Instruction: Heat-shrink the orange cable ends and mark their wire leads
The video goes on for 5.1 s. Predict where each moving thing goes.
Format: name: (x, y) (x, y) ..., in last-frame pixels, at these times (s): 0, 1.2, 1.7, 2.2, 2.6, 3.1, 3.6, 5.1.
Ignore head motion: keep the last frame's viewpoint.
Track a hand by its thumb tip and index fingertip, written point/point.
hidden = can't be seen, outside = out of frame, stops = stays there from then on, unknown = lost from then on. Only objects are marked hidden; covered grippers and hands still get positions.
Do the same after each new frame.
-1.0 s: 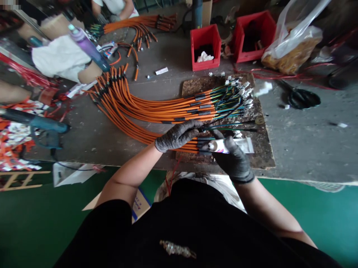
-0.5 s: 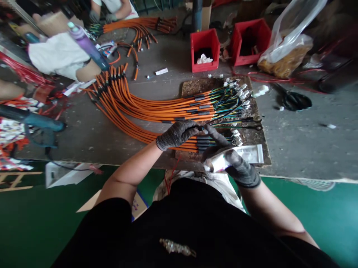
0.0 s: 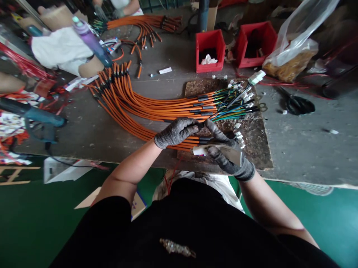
silver and white glue tube: (219, 153) hidden (241, 133) (231, 129) (241, 131) (237, 120) (237, 135) (217, 143)
orange cable with wire leads: hidden hidden hidden (182, 121) (182, 122) (179, 134) (187, 124) (157, 135)
left hand: (201, 129)/(203, 128) (204, 132)/(206, 133) (200, 134)/(200, 132) (197, 127)/(197, 124) (199, 117)/(194, 118) (196, 134)/(198, 128) (212, 119)/(202, 124) (193, 164)/(195, 124)

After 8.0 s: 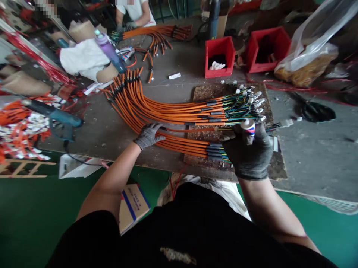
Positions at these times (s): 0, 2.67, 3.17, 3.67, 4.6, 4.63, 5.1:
silver and white glue tube: (253, 135) hidden (275, 139) (257, 143) (234, 149) (234, 148) (222, 153)
orange cable with wire leads: hidden (195, 139) (199, 128) (197, 130) (184, 132) (183, 132) (182, 136)
left hand: (167, 136)/(164, 126) (211, 139)/(213, 136) (221, 123)/(219, 127) (222, 122)/(213, 129) (210, 149)/(213, 128) (207, 154)/(213, 128) (205, 161)/(213, 124)

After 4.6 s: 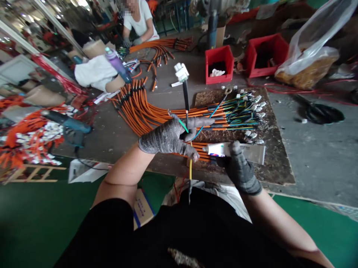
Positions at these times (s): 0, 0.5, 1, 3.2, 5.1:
silver and white glue tube: (236, 152) (223, 156) (215, 159) hidden (242, 143)
left hand: (207, 157)/(213, 132) (204, 164)/(212, 129) (192, 157)/(205, 128) (185, 144)/(182, 120) (215, 118)/(211, 121)
right hand: (217, 157)/(216, 144) (207, 151)/(201, 154) (198, 150)/(199, 158) unknown

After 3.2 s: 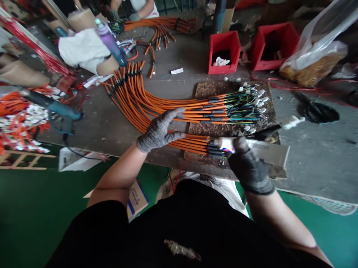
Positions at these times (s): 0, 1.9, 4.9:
silver and white glue tube: hidden (240, 137) (229, 143)
orange cable with wire leads: hidden (195, 119) (187, 126)
left hand: (185, 136)/(182, 110) (216, 110)/(211, 114) (209, 147)/(219, 114)

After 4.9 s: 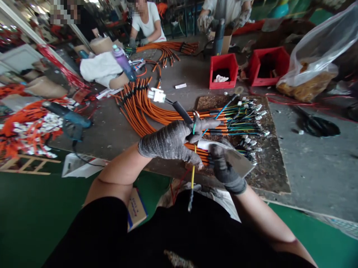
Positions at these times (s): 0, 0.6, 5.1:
left hand: (208, 158)/(217, 128) (207, 165)/(216, 129) (226, 131)/(221, 130)

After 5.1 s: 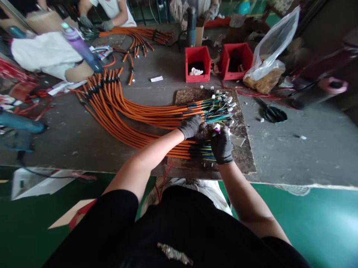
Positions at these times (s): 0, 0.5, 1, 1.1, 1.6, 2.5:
silver and white glue tube: hidden hidden (230, 149) (229, 147) (214, 171) hidden
orange cable with wire leads: (185, 126) (176, 133) (177, 128) (177, 127) (177, 134) (150, 140)
left hand: (204, 125)/(199, 123) (197, 133)/(201, 129) (199, 132)/(197, 134) (197, 128)/(196, 132) (195, 133)/(198, 131) (178, 154)/(180, 128)

